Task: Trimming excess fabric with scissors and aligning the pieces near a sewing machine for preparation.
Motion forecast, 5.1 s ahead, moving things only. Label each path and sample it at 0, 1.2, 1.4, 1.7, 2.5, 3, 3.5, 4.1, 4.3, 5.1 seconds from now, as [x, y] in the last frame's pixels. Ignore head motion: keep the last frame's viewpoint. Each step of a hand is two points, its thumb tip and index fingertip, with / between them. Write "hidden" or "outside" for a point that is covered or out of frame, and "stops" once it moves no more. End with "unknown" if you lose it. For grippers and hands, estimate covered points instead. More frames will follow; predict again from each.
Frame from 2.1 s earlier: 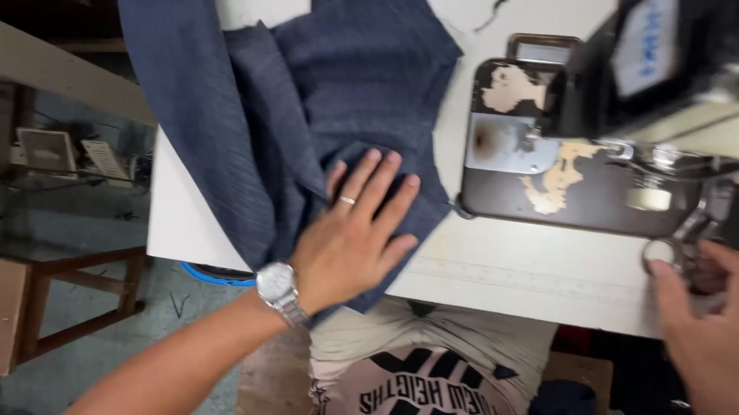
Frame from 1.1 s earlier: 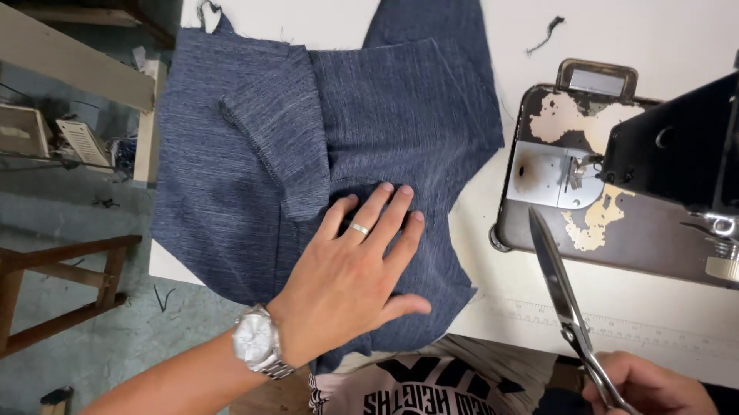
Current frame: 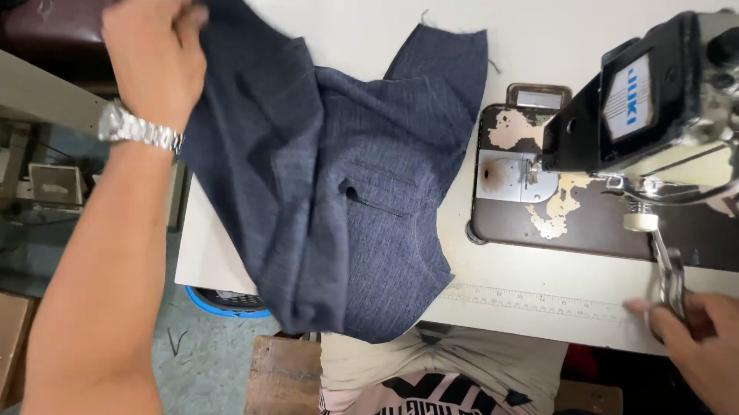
dark blue denim garment with pale facing: [341, 173] [333, 168] [338, 168] [337, 179] [327, 182] [335, 177] [331, 212] [328, 222] [329, 232] [328, 232]
large metal scissors: [667, 271] [650, 249] [650, 249] [650, 249] [717, 268] [599, 343] [560, 371] [512, 375] [518, 382] [507, 375]
left hand: [213, 63]/[209, 61] [396, 220]/[383, 150] [366, 213]/[351, 152] [376, 247]/[363, 181] [432, 203]/[433, 145] [476, 214]/[489, 145] [401, 274]/[387, 200] [405, 290]/[387, 205] [405, 290]/[387, 204] [408, 297]/[385, 206]
right hand: [645, 307]/[641, 322] [431, 129]/[446, 84] [456, 200]/[451, 144] [420, 373]/[415, 299] [713, 305]/[724, 289] outside/[621, 397] outside outside outside outside

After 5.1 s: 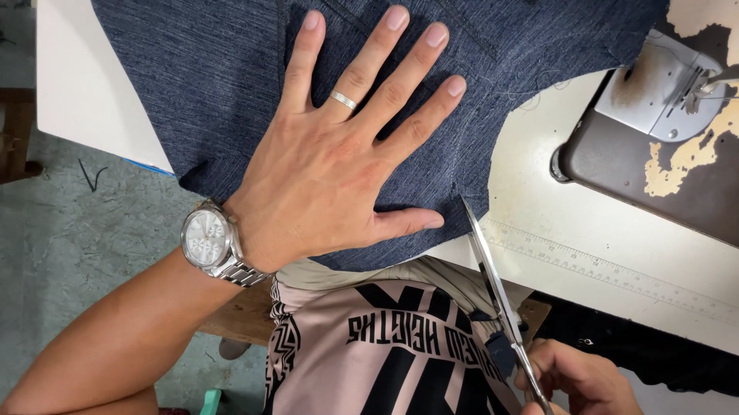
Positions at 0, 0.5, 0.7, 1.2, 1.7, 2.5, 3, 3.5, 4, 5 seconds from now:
dark blue denim garment with pale facing: [346, 98] [357, 97] [360, 98] [339, 84] [332, 84] [310, 72] [309, 83] [302, 91] [294, 73] [302, 82]
large metal scissors: [508, 317] [496, 315] [500, 322] [499, 312] [493, 309] [495, 301] [496, 296] [499, 290] [495, 294] [483, 289]
left hand: [443, 227]/[466, 79] [448, 230]/[494, 83] [435, 216]/[525, 87] [443, 215]/[515, 80] [440, 206]/[524, 74] [453, 211]/[506, 60] [455, 223]/[497, 67] [461, 229]/[488, 68] [439, 201]/[481, 44] [450, 230]/[463, 71]
right hand: [511, 405]/[522, 392] [495, 394]/[503, 387] [505, 414]/[513, 403] [510, 396]/[512, 390] [492, 396]/[502, 392] [493, 378]/[501, 373] [495, 374]/[508, 374] [503, 367]/[520, 370] [491, 366]/[502, 367] [471, 372]/[495, 363]

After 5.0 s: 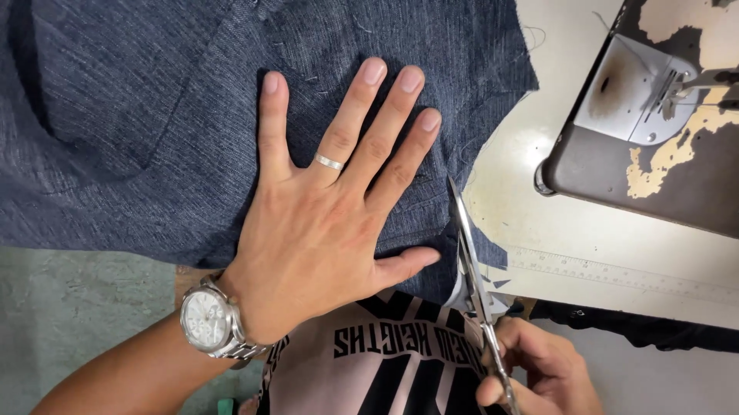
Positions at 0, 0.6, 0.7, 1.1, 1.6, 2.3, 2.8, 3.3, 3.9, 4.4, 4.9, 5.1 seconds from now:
dark blue denim garment with pale facing: [271, 133] [266, 137] [268, 139] [262, 150] [267, 155] [272, 154] [286, 164] [291, 168] [304, 159] [327, 150] [319, 156] [327, 156]
large metal scissors: [480, 305] [493, 316] [500, 329] [492, 318] [496, 322] [495, 328] [531, 319] [536, 301] [516, 315] [506, 321] [529, 323] [530, 319]
left hand: [442, 259]/[439, 107] [432, 243]/[475, 119] [435, 239]/[474, 117] [441, 240]/[466, 116] [439, 239]/[462, 118] [444, 241]/[454, 119] [462, 241]/[453, 128] [465, 250]/[446, 134] [427, 243]/[478, 123] [428, 239]/[471, 115] [431, 241]/[456, 117] [429, 246]/[460, 128]
right hand: [477, 390]/[498, 374] [511, 400]/[513, 389] [525, 402]/[518, 390] [496, 403]/[510, 391] [496, 404]/[520, 394] [475, 400]/[533, 396] [520, 406]/[575, 388] [538, 386]/[585, 354] [502, 383]/[553, 377] [498, 397]/[553, 385] [519, 401]/[589, 387] [515, 396]/[587, 377]

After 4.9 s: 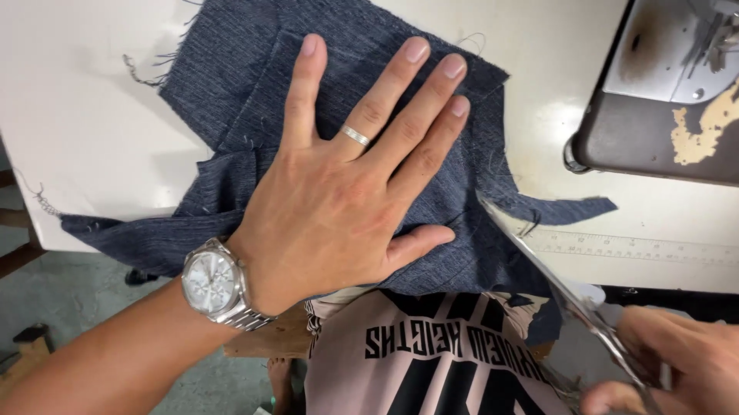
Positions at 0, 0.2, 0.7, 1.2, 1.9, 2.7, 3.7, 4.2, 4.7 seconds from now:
dark blue denim garment with pale facing: [335, 156] [343, 154] [341, 152] [346, 169] [339, 180] [341, 187] [338, 184] [334, 184] [350, 138]
large metal scissors: [577, 305] [578, 301] [545, 306] [529, 291] [512, 284] [509, 283] [495, 253] [591, 248] hidden
curved denim strip: [531, 209] [531, 209] [531, 209] [531, 209] [531, 209] [531, 209] [531, 209] [575, 166] [688, 209]
left hand: [459, 230]/[474, 96] [458, 236]/[479, 108] [468, 235]/[464, 112] [473, 236]/[449, 110] [471, 246]/[430, 146] [469, 246]/[429, 151] [464, 244]/[426, 159] [430, 233]/[427, 85] [509, 95]/outside
right hand: [573, 389]/[652, 371] [568, 383]/[649, 360] [530, 382]/[603, 369] [511, 375]/[583, 363] [484, 356]/[567, 344] [467, 345]/[554, 344] [453, 330]/[541, 332] [576, 332]/[646, 334] unknown

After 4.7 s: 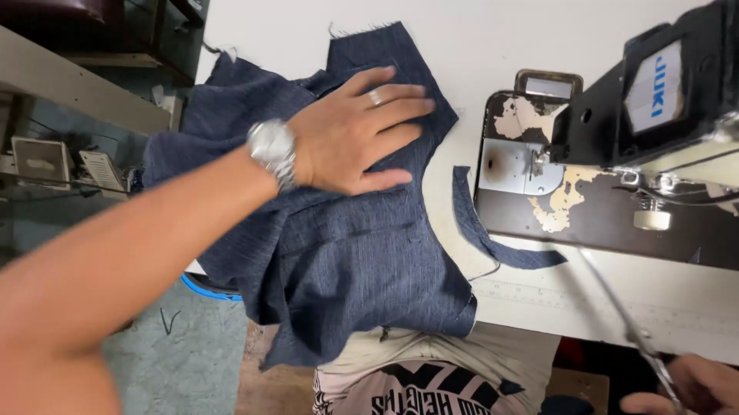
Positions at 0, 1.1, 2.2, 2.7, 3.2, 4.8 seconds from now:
dark blue denim garment with pale facing: [335, 207] [376, 225] [383, 235] [382, 241] [381, 241] [374, 178]
large metal scissors: hidden [535, 334] [484, 330] [481, 329] [474, 323] [704, 231]
left hand: [413, 187]/[419, 136] [415, 259]/[440, 210] [421, 282]/[423, 223] [431, 289]/[418, 232] [432, 289]/[417, 240] [402, 191]/[397, 122]

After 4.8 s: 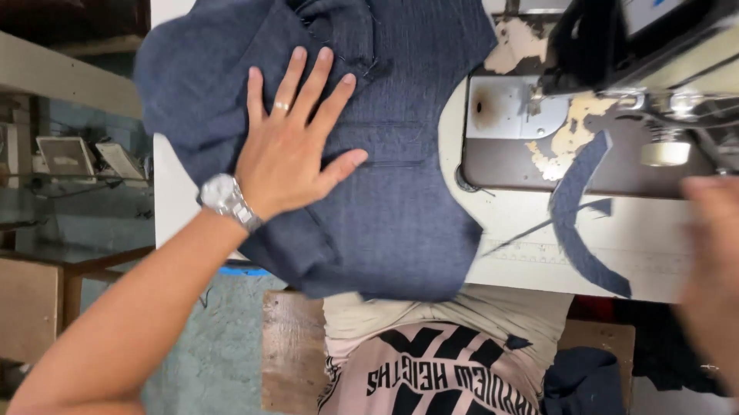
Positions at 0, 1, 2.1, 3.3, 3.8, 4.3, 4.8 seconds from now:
dark blue denim garment with pale facing: [335, 144] [299, 131] [237, 130] outside [303, 217] [294, 221] [294, 246]
left hand: [367, 156]/[353, 78] [360, 281]/[362, 278] [342, 181]/[331, 148] unknown

